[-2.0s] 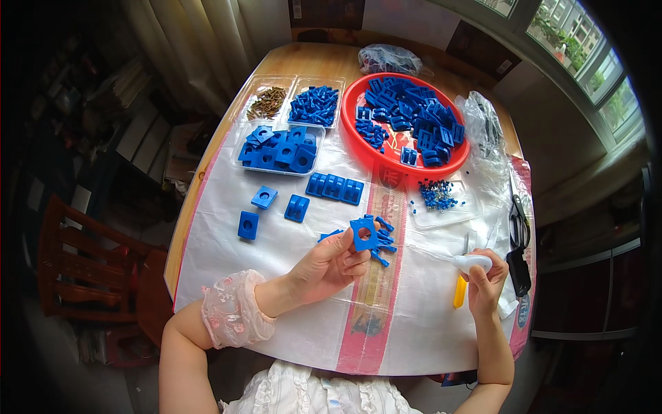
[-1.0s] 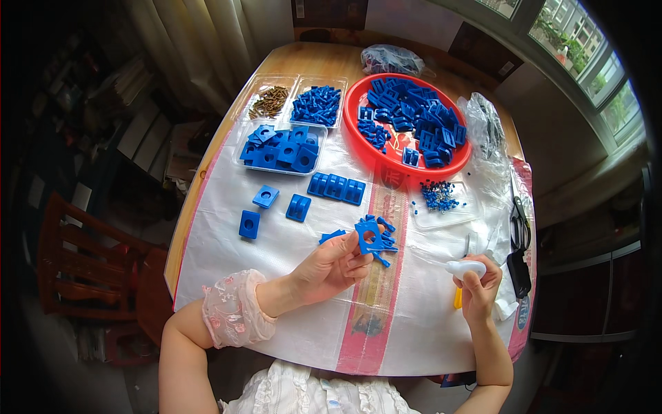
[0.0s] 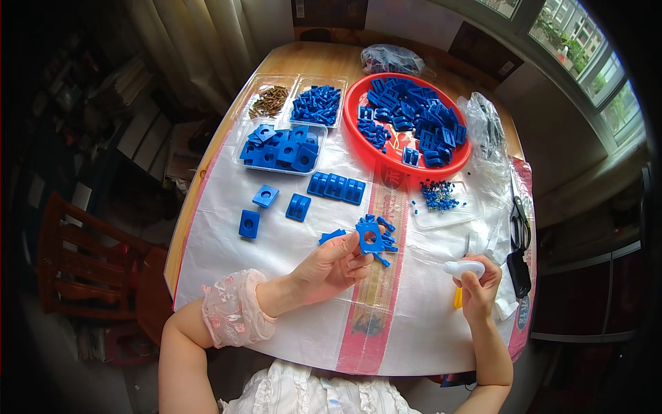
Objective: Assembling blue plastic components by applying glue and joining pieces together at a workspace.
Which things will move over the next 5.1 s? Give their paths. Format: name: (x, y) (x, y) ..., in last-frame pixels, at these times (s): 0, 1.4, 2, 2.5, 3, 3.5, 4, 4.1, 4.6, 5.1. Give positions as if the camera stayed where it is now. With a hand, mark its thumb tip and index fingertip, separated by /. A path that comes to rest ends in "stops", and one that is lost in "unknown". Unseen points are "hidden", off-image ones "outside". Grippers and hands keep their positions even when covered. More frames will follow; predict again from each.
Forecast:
white glue bottle: (465, 268) (465, 269) (466, 269) (479, 253) (510, 231) (494, 230) stops
blue square plate with round hole: (370, 238) (371, 239) (371, 239) (370, 239) (367, 238) (366, 239) (365, 239) (366, 239) (367, 239) (375, 256)
left hand: (356, 232)/(373, 241) (356, 233)/(370, 244) (357, 233)/(368, 243) (356, 233)/(371, 241) (353, 230)/(376, 238) (353, 230)/(376, 237) (351, 230)/(376, 236) (352, 230)/(375, 236) (354, 230)/(380, 236) (360, 242)/(385, 249)
right hand: (466, 273)/(462, 268) (465, 274)/(461, 267) (468, 273)/(461, 267) (490, 258)/(475, 246) (504, 233)/(511, 225) (489, 231)/(499, 227) (486, 230)/(501, 221) (486, 230)/(502, 220) (493, 250)/(514, 235) (385, 299)/(393, 230)

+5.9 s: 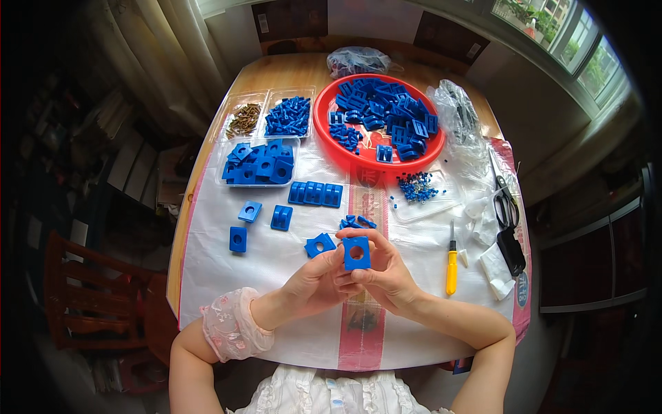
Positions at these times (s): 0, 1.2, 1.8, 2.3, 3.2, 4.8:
blue square plate with round hole: (356, 254) (382, 238) (386, 242) (385, 242) (395, 235) (389, 231)
blue ribbed plastic housing: (281, 217) (281, 217) (281, 217) (281, 217) (281, 217) (350, 253)
left hand: (339, 242)/(360, 249) (374, 260)/(359, 229) (390, 258)/(370, 236) (387, 260)/(381, 245) (274, 229)/(269, 227) (349, 254)/(354, 238)
right hand: (357, 277)/(346, 234) (368, 253)/(389, 219) (372, 255)/(393, 227) (373, 260)/(392, 230) (386, 251)/(407, 219) (383, 251)/(397, 214)

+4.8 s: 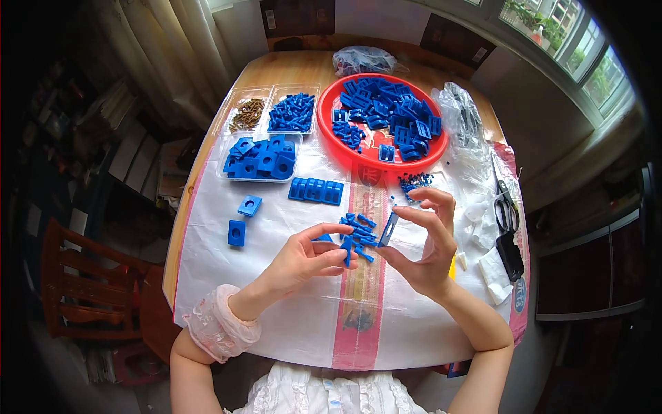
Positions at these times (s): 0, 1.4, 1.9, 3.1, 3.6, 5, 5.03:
blue square plate with round hole: (388, 230) (362, 256) (362, 254) (361, 260) stops
left hand: (347, 251)/(352, 236) (346, 248)/(364, 237) (344, 249)/(364, 243) stops
right hand: (381, 249)/(396, 213) (372, 274)/(369, 240) (372, 273)/(371, 242) (370, 279)/(369, 247) unknown

